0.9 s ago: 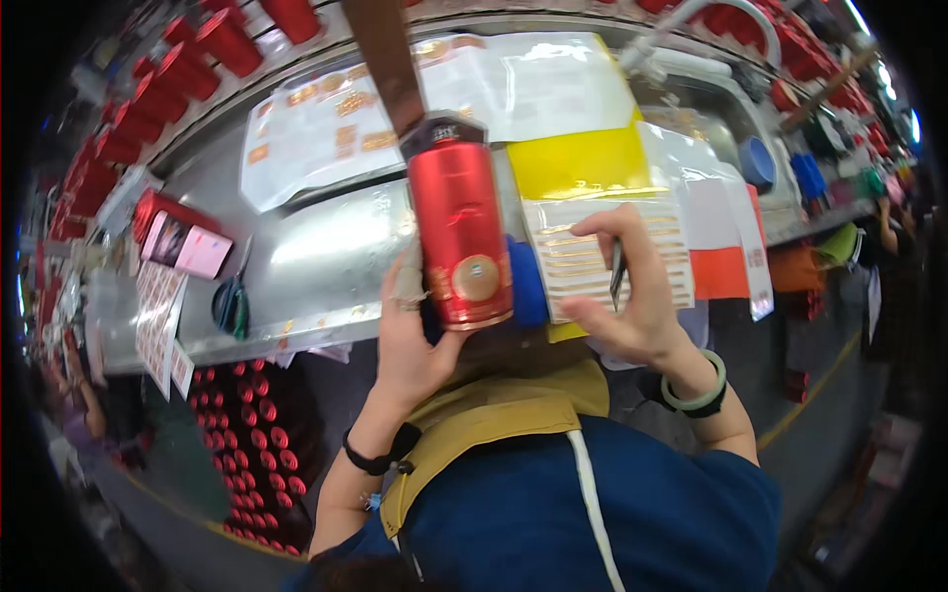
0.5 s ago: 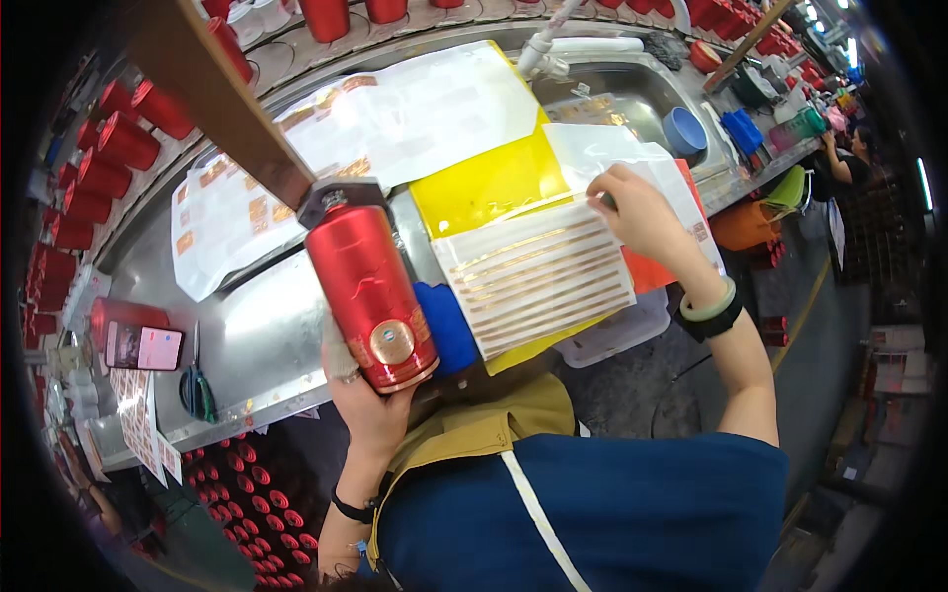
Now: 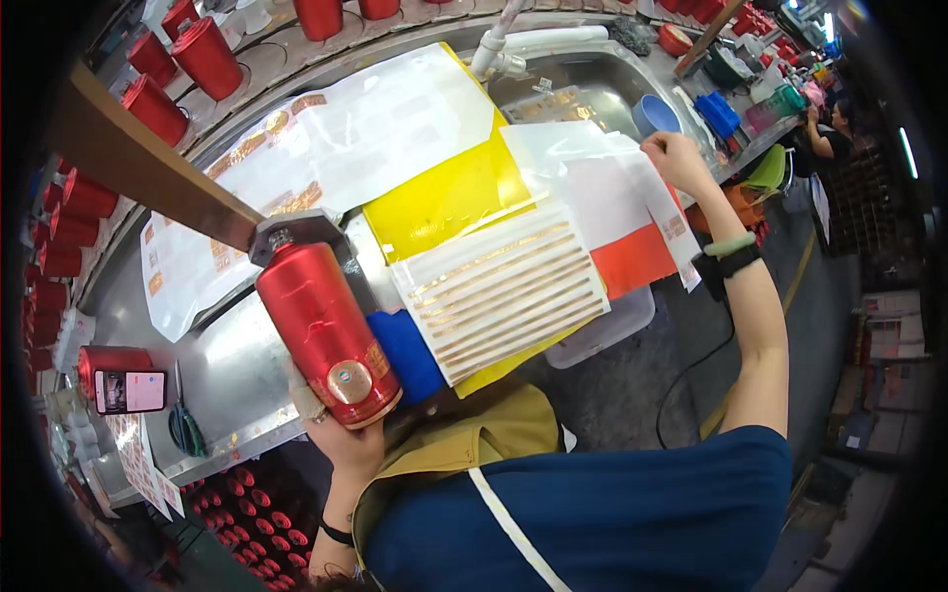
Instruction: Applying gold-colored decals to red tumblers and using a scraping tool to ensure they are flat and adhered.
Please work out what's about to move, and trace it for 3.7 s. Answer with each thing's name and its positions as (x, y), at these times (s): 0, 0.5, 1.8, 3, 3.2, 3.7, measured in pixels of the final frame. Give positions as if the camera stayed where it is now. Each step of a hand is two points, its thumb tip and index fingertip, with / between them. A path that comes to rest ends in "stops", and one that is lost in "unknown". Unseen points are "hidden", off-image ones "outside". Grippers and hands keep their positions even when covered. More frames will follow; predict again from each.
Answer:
red tumbler with gold emblem: (327, 333) (330, 351) (328, 394) (332, 330) (330, 331) (329, 322)
sheet of square gold decals: (551, 108) (551, 108) (546, 116) (676, 70) (687, 71) (635, 151)
left hand: (388, 391)/(294, 359) (289, 361)/(305, 335) (319, 350)/(307, 337) (383, 388)/(298, 356) (385, 388)/(296, 354) (380, 382)/(297, 353)
right hand: (642, 145)/(644, 146) (599, 118)/(606, 125) (585, 127)/(595, 124) (700, 44)/(703, 45) (715, 41)/(719, 50) (674, 124)/(674, 126)

